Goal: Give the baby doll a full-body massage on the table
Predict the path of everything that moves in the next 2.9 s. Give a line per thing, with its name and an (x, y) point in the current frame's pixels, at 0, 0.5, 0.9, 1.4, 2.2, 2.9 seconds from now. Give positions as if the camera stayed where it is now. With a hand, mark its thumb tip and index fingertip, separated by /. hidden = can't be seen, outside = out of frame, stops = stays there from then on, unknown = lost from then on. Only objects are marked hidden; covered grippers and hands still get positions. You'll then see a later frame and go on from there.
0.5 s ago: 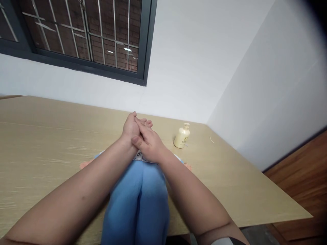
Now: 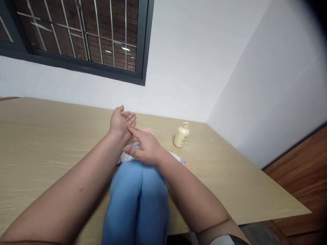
left hand: (123, 107)/(131, 110) (144, 115)/(144, 122) (130, 111)/(133, 113) (137, 115)/(144, 119) (133, 140)/(137, 140) (133, 150)/(136, 146)
right hand: (120, 150)/(125, 125) (135, 140)/(135, 120) (124, 147)/(127, 125) (131, 140)/(135, 121) (134, 165)/(129, 157) (147, 156)/(148, 146)

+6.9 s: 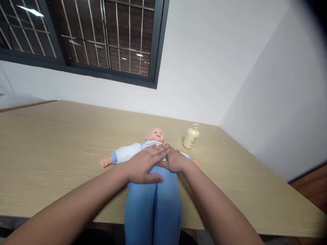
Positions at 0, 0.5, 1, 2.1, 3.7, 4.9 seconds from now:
baby doll in blue and white outfit: (155, 180) (155, 177) (154, 177) (154, 174) (153, 166) (152, 165)
left hand: (162, 180)/(169, 151) (156, 158)/(154, 142) (154, 158)/(156, 145) (126, 161)/(131, 150) (118, 141)/(116, 143) unknown
right hand: (155, 165)/(157, 147) (156, 167)/(157, 146) (136, 182)/(139, 147) (177, 161)/(176, 157) (192, 149)/(192, 152) (191, 155)/(191, 152)

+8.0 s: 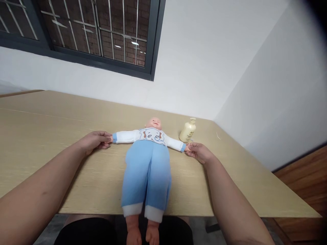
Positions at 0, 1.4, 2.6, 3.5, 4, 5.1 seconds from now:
left hand: (114, 140)/(113, 138) (115, 141)/(111, 140) (115, 140)/(112, 140) (115, 139)/(114, 138) (111, 137)/(111, 136) (137, 131)/(136, 127)
right hand: (187, 147)/(187, 146) (184, 149)/(186, 147) (186, 146)/(189, 147) (186, 147)/(188, 146) (188, 143)/(187, 143) (175, 134)/(175, 128)

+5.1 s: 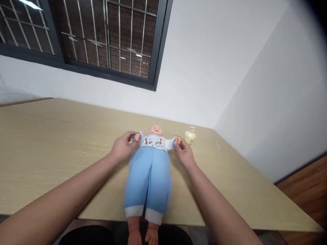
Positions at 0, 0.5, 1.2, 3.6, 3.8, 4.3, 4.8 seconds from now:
left hand: (140, 139)/(139, 135) (147, 148)/(149, 141) (135, 138)/(132, 135) (138, 142)/(136, 134) (145, 150)/(148, 137) unknown
right hand: (175, 142)/(175, 137) (158, 153)/(157, 144) (175, 142)/(177, 140) (168, 146)/(172, 136) (158, 154)/(160, 141) (179, 140)/(179, 137) (170, 144)/(172, 137)

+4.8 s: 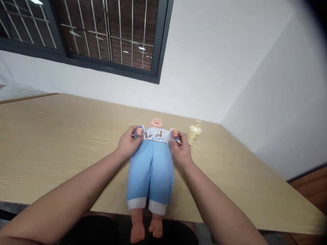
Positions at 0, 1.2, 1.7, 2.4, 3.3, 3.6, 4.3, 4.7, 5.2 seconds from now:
baby doll in blue and white outfit: (152, 157) (153, 157) (153, 158) (152, 157) (154, 157) (153, 157) (153, 157) (154, 157) (163, 159)
left hand: (142, 135)/(140, 129) (143, 136)/(141, 131) (146, 140)/(146, 131) (145, 137)/(142, 130) (126, 127)/(123, 131) (147, 141)/(146, 129) (131, 127)/(131, 123) (127, 141)/(129, 136) (146, 182)/(168, 158)
right hand: (173, 139)/(175, 132) (172, 139)/(175, 133) (165, 145)/(167, 133) (167, 144)/(172, 131) (186, 137)/(184, 136) (167, 144)/(171, 132) (180, 137)/(184, 132) (186, 137)/(184, 137) (189, 138)/(188, 138)

